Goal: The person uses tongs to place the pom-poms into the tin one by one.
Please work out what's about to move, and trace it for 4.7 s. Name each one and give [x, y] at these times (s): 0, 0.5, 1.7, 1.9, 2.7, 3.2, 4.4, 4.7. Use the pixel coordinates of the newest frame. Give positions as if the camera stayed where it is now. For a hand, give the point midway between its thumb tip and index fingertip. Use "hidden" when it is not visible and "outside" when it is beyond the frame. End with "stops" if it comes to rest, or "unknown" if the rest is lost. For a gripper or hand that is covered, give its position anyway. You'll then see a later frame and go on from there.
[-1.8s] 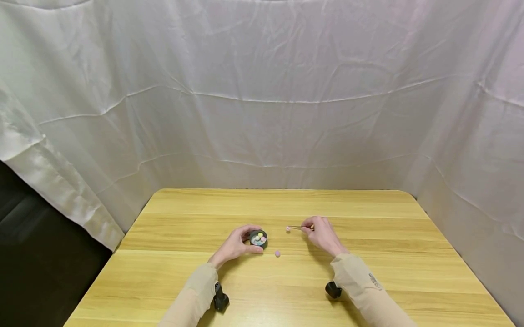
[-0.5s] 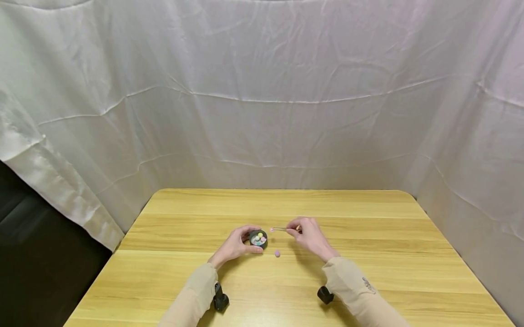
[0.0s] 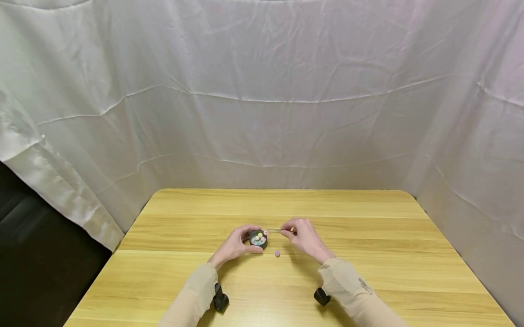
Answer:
small metal tongs: [279, 231] [277, 232] [277, 232] [277, 233] [279, 232] [283, 232] [276, 234] [287, 240]
right hand: [282, 232] [280, 233] [280, 234] [280, 233] [282, 233] [285, 234] [278, 236] [289, 241]

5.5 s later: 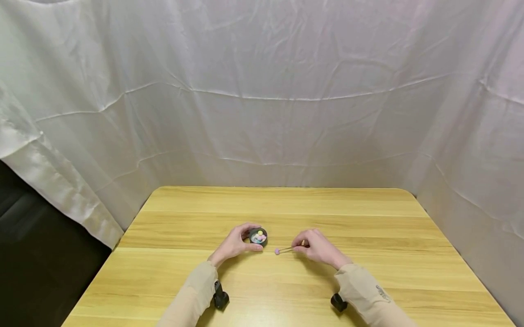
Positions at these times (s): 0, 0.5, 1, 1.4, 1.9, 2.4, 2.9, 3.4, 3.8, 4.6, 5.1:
small metal tongs: [292, 248] [291, 248] [290, 245] [291, 242] [290, 246] [288, 241] [282, 233] [277, 230] stops
purple pom-pom: [278, 252] [277, 251] [278, 250] [278, 249] [277, 250] [275, 245] [268, 236] [263, 232] stops
right hand: [294, 249] [292, 249] [292, 246] [293, 244] [293, 246] [292, 241] [287, 234] [280, 230] stops

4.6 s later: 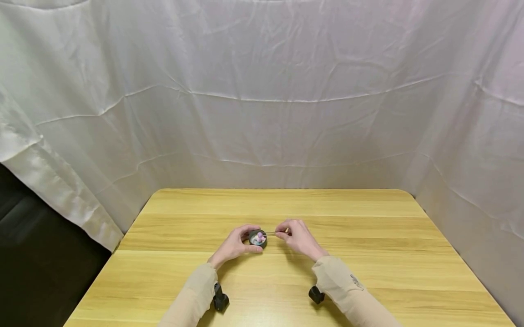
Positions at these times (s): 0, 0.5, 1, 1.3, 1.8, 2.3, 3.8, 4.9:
small metal tongs: [274, 233] [275, 233] [276, 233] [276, 233] [276, 233] [279, 233] [278, 235] [290, 239]
purple pom-pom: [260, 235] [260, 234] [261, 234] [261, 235] [261, 234] [263, 234] [264, 236] [277, 244]
right hand: [277, 234] [277, 233] [277, 233] [278, 233] [278, 233] [281, 233] [280, 236] [293, 239]

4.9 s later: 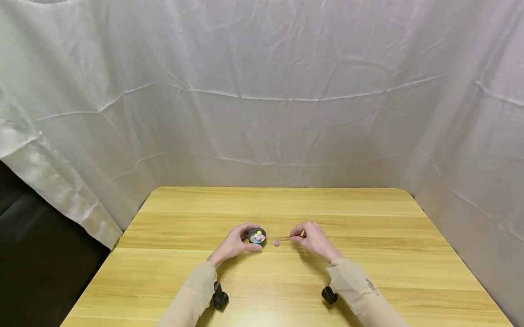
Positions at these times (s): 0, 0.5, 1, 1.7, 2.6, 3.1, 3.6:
small metal tongs: [290, 238] [287, 235] [277, 231] [309, 237] [300, 230] [277, 231] hidden
purple pom-pom: [277, 243] [275, 239] [264, 233] [295, 240] [286, 233] [263, 234] hidden
right hand: [292, 238] [290, 236] [281, 231] [311, 237] [303, 232] [280, 232] unknown

